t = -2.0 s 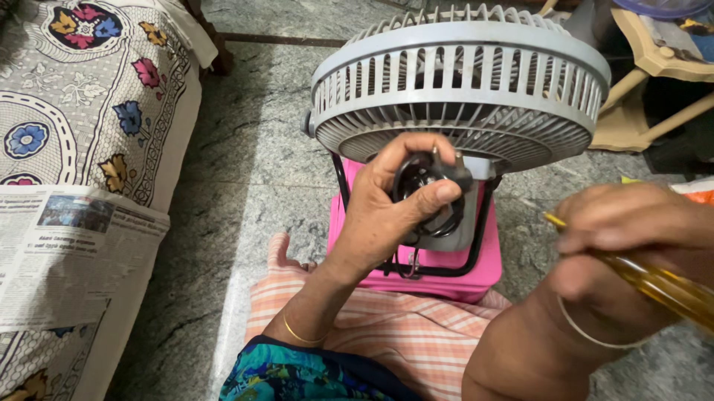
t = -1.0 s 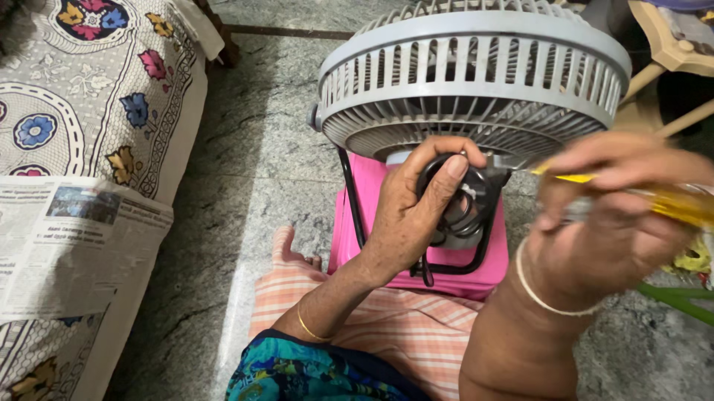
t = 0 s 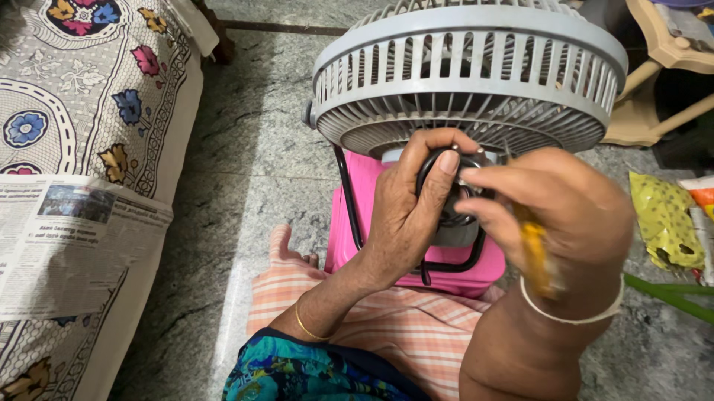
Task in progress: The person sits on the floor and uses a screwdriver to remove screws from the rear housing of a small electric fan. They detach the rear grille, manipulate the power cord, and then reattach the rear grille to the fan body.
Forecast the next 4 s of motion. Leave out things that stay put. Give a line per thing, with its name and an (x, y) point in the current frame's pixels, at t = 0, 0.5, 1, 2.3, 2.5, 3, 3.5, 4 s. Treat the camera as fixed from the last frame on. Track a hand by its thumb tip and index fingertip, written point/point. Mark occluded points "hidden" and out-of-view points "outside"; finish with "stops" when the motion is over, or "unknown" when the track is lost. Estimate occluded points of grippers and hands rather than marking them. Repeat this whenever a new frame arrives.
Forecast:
yellow-handled screwdriver: (531, 236) (515, 228) (658, 213) (567, 301) (562, 298) (570, 240) (560, 211) (534, 196)
black power cord with plug: (452, 187) (458, 191) (471, 208) (465, 225) (468, 223) (462, 212) (457, 208) (450, 202)
small crumpled grey-white cord tie: (466, 187) (461, 168) (596, 156) (475, 251) (531, 241) (651, 221) (636, 193) (660, 179)
left hand: (448, 156)/(466, 146) (446, 157)/(454, 106) (464, 171)/(487, 166) (476, 206)/(495, 182) (471, 199)/(493, 183) (466, 173)/(474, 167) (458, 167)/(466, 160) (447, 161)/(457, 157)
right hand: (471, 202)/(490, 177) (470, 174)/(488, 170) (619, 167)/(623, 152) (480, 290)/(480, 259) (520, 300)/(531, 253) (694, 190)/(683, 185) (691, 179)/(659, 167) outside

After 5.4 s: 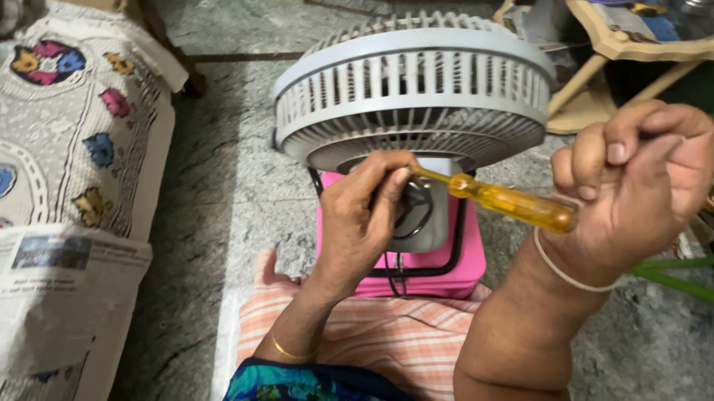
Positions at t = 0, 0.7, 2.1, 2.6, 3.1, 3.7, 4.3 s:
yellow-handled screwdriver: (493, 196) (509, 192) (505, 220) (481, 231) (508, 263) (503, 272) (571, 318)
black power cord with plug: (411, 209) (415, 209) (432, 197) (438, 249) (477, 243) (465, 242) (449, 272)
left hand: (404, 171)/(412, 168) (412, 168)/(419, 160) (395, 150)/(424, 149) (393, 219)/(436, 186) (472, 310)/(445, 214) (474, 289)/(464, 221) (463, 286)/(476, 280)
right hand: (678, 139)/(648, 136) (543, 179)/(570, 134) (467, 227)/(481, 218) (444, 229)/(447, 220) (494, 249)/(488, 237) (472, 260)/(484, 264) (585, 344)/(560, 307)

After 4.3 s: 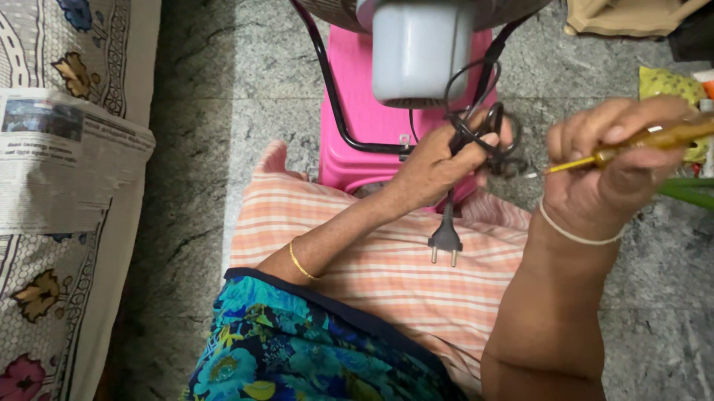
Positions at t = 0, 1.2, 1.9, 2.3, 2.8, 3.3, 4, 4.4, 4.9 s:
yellow-handled screwdriver: (625, 148) (458, 193) (554, 133) (535, 127) (490, 146) (496, 143) (534, 129) (621, 119) (571, 99)
black power cord with plug: (480, 131) (386, 130) (451, 153) (454, 149) (453, 162) (447, 146) (461, 177) (442, 161) (338, 106)
left hand: (495, 144)/(509, 142) (426, 131)/(419, 118) (476, 171)/(482, 165) (472, 169)/(455, 186) (459, 173)/(462, 156) (476, 160)/(479, 135) (482, 195)/(475, 180) (470, 173)/(471, 163) (341, 76)/(348, 79)
right hand: (639, 169)/(611, 143) (444, 212)/(429, 210) (525, 139)/(518, 148) (515, 117)/(518, 129) (475, 167)/(483, 154) (478, 155)/(485, 153) (500, 126)/(513, 131) (630, 97)/(612, 107) (592, 105)/(574, 98)

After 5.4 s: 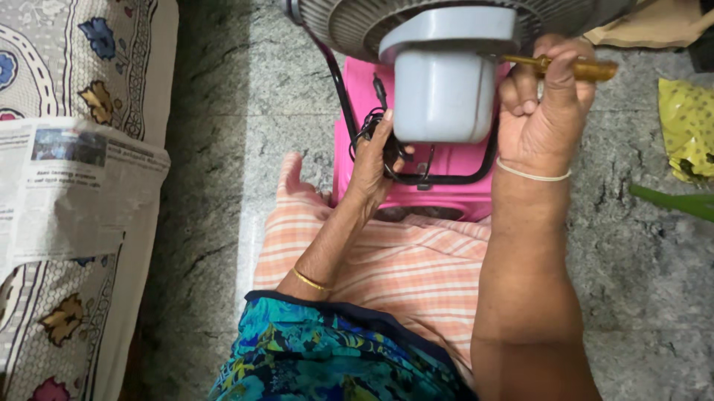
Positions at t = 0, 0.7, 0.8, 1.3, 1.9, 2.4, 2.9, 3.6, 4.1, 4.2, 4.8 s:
yellow-handled screwdriver: (554, 67) (606, 75) (600, 76) (597, 73) (677, 20) (665, 35) outside (683, 10) (686, 6) outside (613, 40)
black power cord with plug: (377, 136) (392, 137) (396, 137) (399, 138) (398, 142) (401, 142) (402, 136) (405, 139) (400, 122) (390, 118) (528, 59)
small crumpled grey-white cord tie: hidden hidden hidden hidden hidden hidden outside (659, 40) (675, 38) (678, 37) (608, 67)
left hand: (387, 114)/(399, 124) (392, 117)/(406, 122) (396, 120)/(409, 127) (398, 123)/(410, 128) (402, 122)/(416, 128) (403, 121)/(416, 133) (403, 123)/(415, 127) (404, 120)/(417, 130) (399, 116)/(412, 122) (389, 116)/(392, 117) (506, 78)/(501, 54)
right hand: (575, 59)/(556, 64) (622, 81)/(609, 75) (615, 81)/(600, 74) (609, 57)/(598, 61) (681, 14)/(669, 19) (670, 30)/(662, 32) outside outside outside outside (568, 46)/(581, 47)

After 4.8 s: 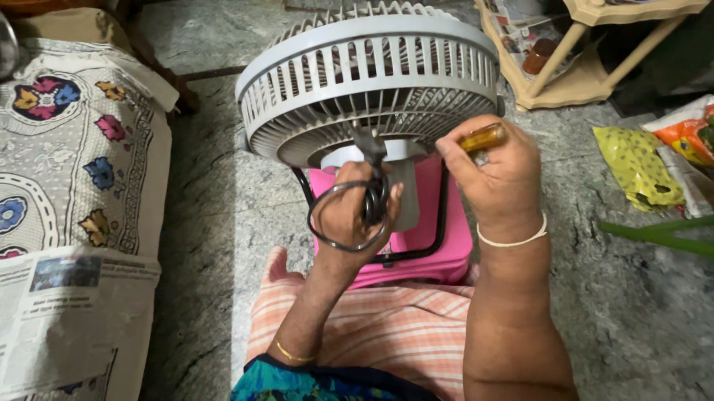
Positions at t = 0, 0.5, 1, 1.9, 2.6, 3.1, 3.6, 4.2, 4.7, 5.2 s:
yellow-handled screwdriver: (477, 139) (608, 164) (450, 155) (543, 147) (575, 155) (533, 144) (545, 142) (533, 147) (461, 151) (494, 132)
black power cord with plug: (363, 200) (447, 283) (403, 246) (333, 222) (357, 254) (357, 254) (357, 254) hidden hidden hidden
small crumpled grey-white cord tie: (481, 159) hidden hidden hidden hidden hidden hidden hidden (452, 168) hidden
left hand: (397, 183)/(385, 168) (444, 315)/(443, 297) (429, 267)/(418, 251) (364, 238)/(351, 217) (329, 262)/(316, 239) (481, 95)/(479, 16) (264, 162)/(236, 139) (391, 205)/(377, 172) (369, 162)/(359, 142) (375, 165)/(360, 145)
right hand: (446, 147)/(456, 147) (647, 117)/(618, 144) (434, 166)/(434, 163) (531, 140)/(528, 145) (524, 138)/(535, 139) (485, 139)/(499, 114) (499, 141)/(508, 115) (528, 154)/(504, 124) (482, 174)/(452, 145) (470, 130)/(483, 122)

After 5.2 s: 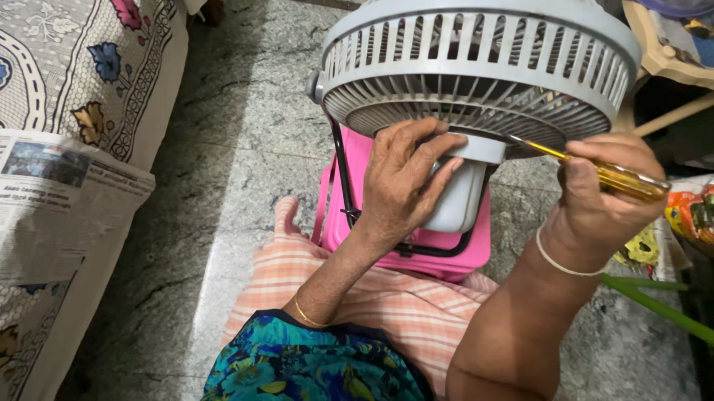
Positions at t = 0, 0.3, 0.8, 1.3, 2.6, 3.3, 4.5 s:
yellow-handled screwdriver: (591, 168) (635, 178) (582, 171) (619, 194) (468, 230) (484, 231) (568, 157)
black power cord with plug: hidden hidden hidden hidden (398, 215) (363, 218) (369, 249)
left hand: (456, 163)/(456, 138) (457, 163)/(458, 139) (455, 164)/(460, 141) (453, 161)/(459, 138) (397, 233)/(386, 188) (380, 230)/(373, 205) (380, 245)/(372, 226)
right hand: (569, 159)/(578, 154) (623, 166)/(627, 167) (553, 162)/(575, 152) (619, 175)/(618, 176) (445, 239)/(454, 223) (461, 238)/(464, 235) (558, 155)/(565, 138)

